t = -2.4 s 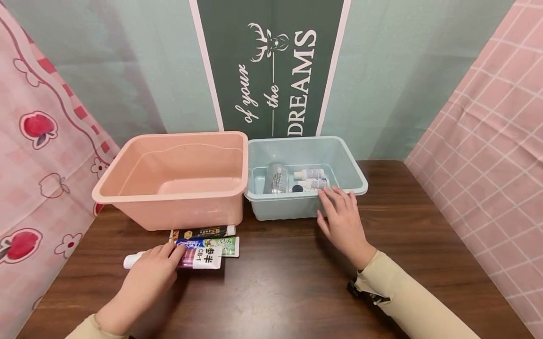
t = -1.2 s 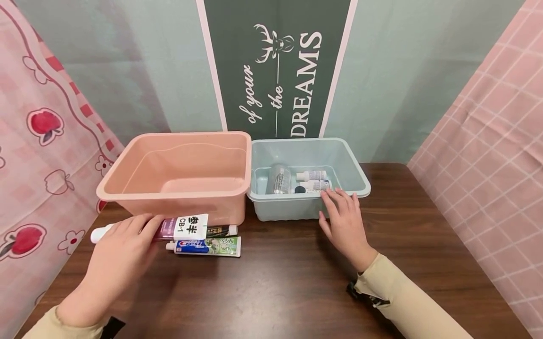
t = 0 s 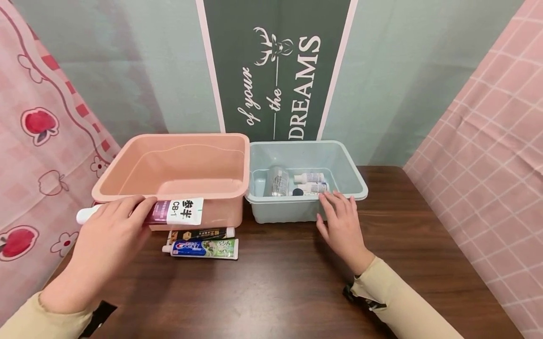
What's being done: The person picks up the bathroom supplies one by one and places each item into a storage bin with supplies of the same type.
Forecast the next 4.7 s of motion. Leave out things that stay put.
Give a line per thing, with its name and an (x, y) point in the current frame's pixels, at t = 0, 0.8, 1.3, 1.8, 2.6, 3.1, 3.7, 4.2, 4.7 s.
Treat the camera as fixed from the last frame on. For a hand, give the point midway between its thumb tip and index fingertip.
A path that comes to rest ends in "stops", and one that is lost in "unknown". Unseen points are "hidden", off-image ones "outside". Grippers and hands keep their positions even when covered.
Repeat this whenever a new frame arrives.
white and purple toothpaste tube: (156, 212) (164, 202) (167, 197) (167, 194) (167, 178) (168, 171) (175, 163) (176, 156) (179, 151)
left hand: (152, 211) (158, 201) (160, 195) (161, 193) (161, 176) (163, 170) (172, 164) (174, 156) (177, 151)

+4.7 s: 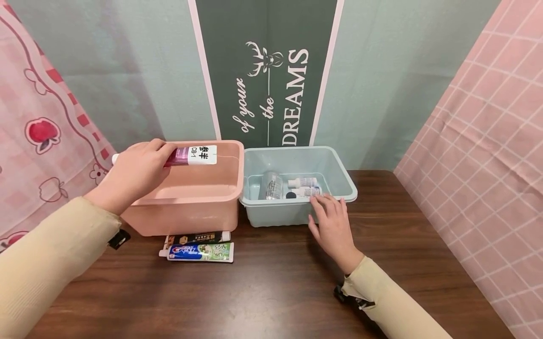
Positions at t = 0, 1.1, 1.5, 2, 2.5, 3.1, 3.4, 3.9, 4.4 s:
white and purple toothpaste tube: (176, 155) (183, 149) (184, 148) (185, 147) (187, 147) (190, 146) (191, 147) stops
left hand: (175, 156) (183, 152) (183, 151) (185, 151) (189, 152) (191, 152) (192, 151) (195, 156) (196, 154)

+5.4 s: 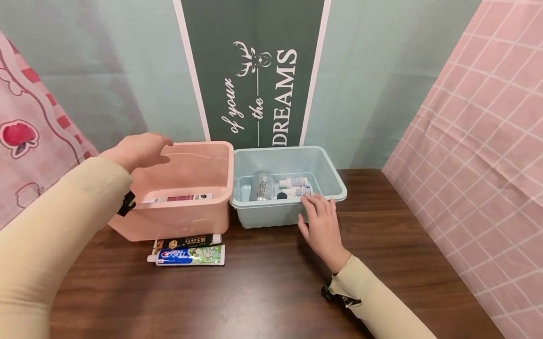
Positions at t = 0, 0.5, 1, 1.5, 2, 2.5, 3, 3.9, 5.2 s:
left hand: (172, 154) (175, 162) (182, 167) (184, 172) (179, 175) (180, 177) (182, 181) (180, 183) (173, 190)

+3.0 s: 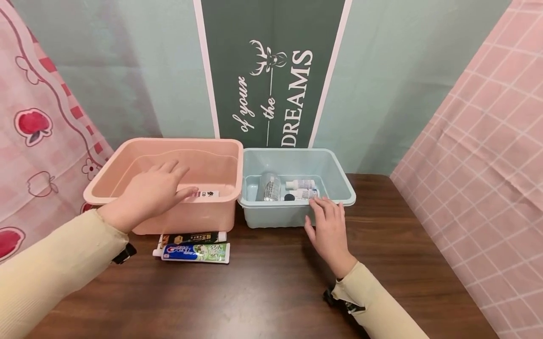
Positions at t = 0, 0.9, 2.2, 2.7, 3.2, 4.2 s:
left hand: (193, 178) (192, 181) (185, 187) (186, 197) (190, 207) (199, 223)

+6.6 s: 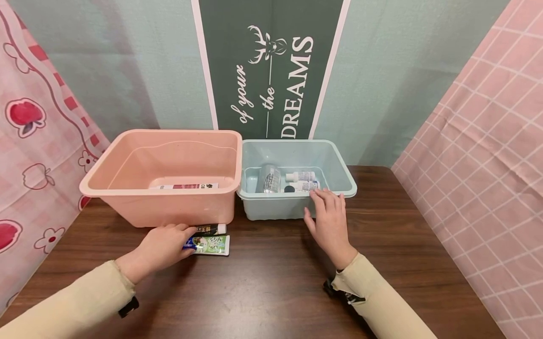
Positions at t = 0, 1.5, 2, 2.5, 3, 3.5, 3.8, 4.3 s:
blue and green Crest toothpaste tube: (194, 245) (198, 251) (191, 242) (188, 233) (187, 227) (179, 225) (175, 225) (168, 224)
left hand: (198, 245) (193, 257) (187, 244) (184, 233) (183, 229) (176, 226) (172, 226) (166, 225)

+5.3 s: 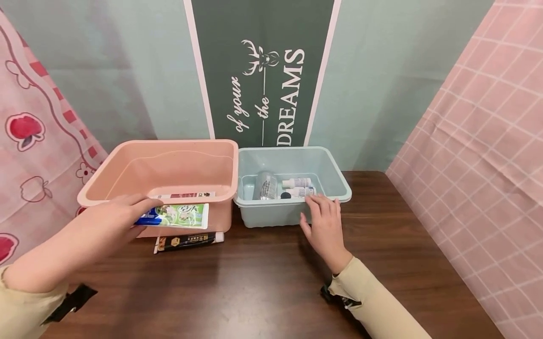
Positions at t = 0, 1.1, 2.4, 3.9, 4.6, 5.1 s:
blue and green Crest toothpaste tube: (161, 216) (156, 198) (163, 186) (162, 166) (159, 165) (168, 164)
left hand: (155, 219) (151, 199) (159, 189) (161, 169) (158, 167) (166, 163)

